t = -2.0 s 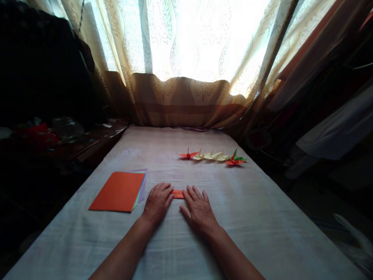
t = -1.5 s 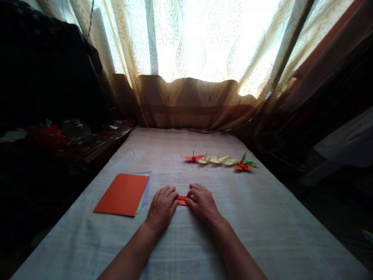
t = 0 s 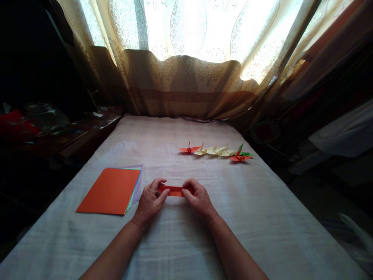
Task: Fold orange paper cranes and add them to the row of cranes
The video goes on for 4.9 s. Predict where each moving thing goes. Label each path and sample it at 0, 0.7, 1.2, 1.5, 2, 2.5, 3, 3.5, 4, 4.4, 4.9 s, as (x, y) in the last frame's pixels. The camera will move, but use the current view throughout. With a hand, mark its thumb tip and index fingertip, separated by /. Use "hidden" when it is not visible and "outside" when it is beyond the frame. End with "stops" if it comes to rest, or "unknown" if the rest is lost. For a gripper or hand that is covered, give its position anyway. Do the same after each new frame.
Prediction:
partly folded orange paper: (174, 191) (170, 193) (175, 182) (175, 188) (173, 188) (173, 191) (173, 194) (174, 198) stops
left hand: (167, 190)/(165, 182) (164, 186)/(159, 174) (170, 193)/(174, 185) (166, 191)/(171, 184) (168, 191)/(171, 182) (169, 195)/(173, 187) (167, 204)/(174, 192) (171, 206)/(175, 193) (170, 197)/(172, 195) (169, 195)/(170, 196) (169, 194)/(170, 197)
right hand: (184, 190)/(184, 190) (181, 196)/(181, 198) (181, 188)/(184, 191) (181, 188)/(178, 190) (180, 195)/(174, 192) (179, 198)/(175, 198) (178, 203)/(173, 205) (181, 199)/(175, 203) (179, 189)/(175, 192) (178, 194)/(176, 194) (176, 193)/(175, 195)

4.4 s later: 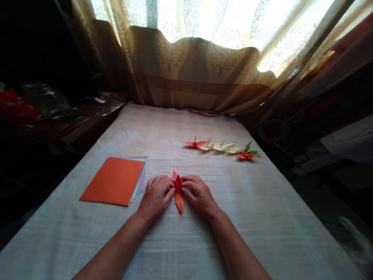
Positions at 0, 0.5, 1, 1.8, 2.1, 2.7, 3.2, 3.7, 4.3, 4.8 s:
left hand: (173, 189)/(174, 190) (174, 188)/(174, 191) (174, 186)/(172, 191) (173, 186)/(172, 191) (173, 186)/(172, 190) (173, 186)/(174, 182) (172, 185)/(177, 179) (171, 180)/(176, 179) stops

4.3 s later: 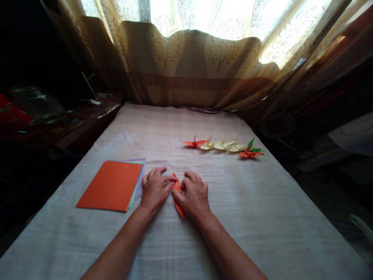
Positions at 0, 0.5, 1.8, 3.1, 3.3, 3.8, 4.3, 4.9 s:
partly folded orange paper: (177, 193) (177, 194) (177, 194) (168, 191) (168, 198) (174, 203) (175, 196) (176, 190)
left hand: (171, 182)/(175, 180) (171, 181)/(175, 180) (170, 196)/(176, 191) (167, 189)/(168, 183) (168, 190)/(167, 180) (166, 204)/(174, 196) (170, 208)/(173, 202) (172, 196)/(173, 198)
right hand: (177, 189)/(181, 190) (182, 188)/(181, 188) (185, 194)/(179, 189) (186, 194)/(174, 184) (176, 196)/(168, 190) (177, 201)/(170, 196) (177, 202)/(173, 199) (179, 194)/(177, 197)

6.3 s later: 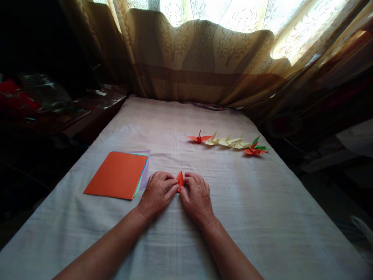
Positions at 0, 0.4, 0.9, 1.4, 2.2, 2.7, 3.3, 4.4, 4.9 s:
right hand: (183, 186)/(182, 183) (183, 184)/(183, 187) (183, 183)/(183, 187) (181, 184)/(181, 182) (182, 185)/(182, 177) (183, 185)/(181, 175) (183, 186)/(180, 176) (184, 189)/(184, 173) (185, 195)/(180, 188)

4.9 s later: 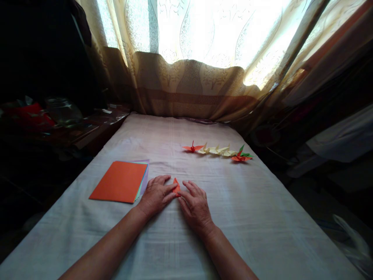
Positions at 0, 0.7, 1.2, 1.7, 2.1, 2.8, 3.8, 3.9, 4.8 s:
left hand: (174, 194)/(177, 185) (171, 186)/(175, 181) (170, 185)/(174, 180) (166, 183)/(171, 181) (167, 185)/(172, 181) (169, 190)/(175, 185) (168, 190)/(175, 185) (168, 191)/(176, 185) (171, 188)/(173, 178)
right hand: (182, 197)/(177, 191) (175, 201)/(173, 200) (174, 198)/(172, 197) (176, 201)/(172, 199) (177, 202)/(173, 200) (176, 201)/(174, 199) (175, 197)/(178, 196) (177, 195)/(178, 196) (182, 196)/(182, 195)

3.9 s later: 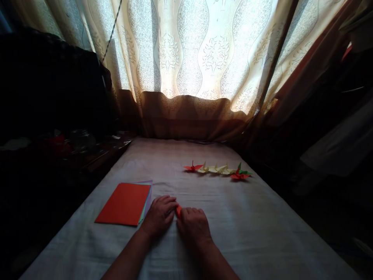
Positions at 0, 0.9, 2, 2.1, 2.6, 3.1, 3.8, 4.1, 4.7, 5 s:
left hand: (172, 213)/(179, 206) (175, 209)/(176, 198) (177, 216)/(181, 211) (179, 218)/(182, 214) (180, 219)/(180, 215) (182, 217)/(181, 215) (180, 214)/(180, 212) (182, 218)/(181, 214) (182, 216)/(181, 215) (179, 215)/(180, 215)
right hand: (180, 217)/(182, 217) (186, 217)/(186, 216) (185, 220)/(184, 219) (185, 219)/(184, 219) (185, 219)/(183, 217) (187, 218)/(185, 217) (187, 215)/(184, 215) stops

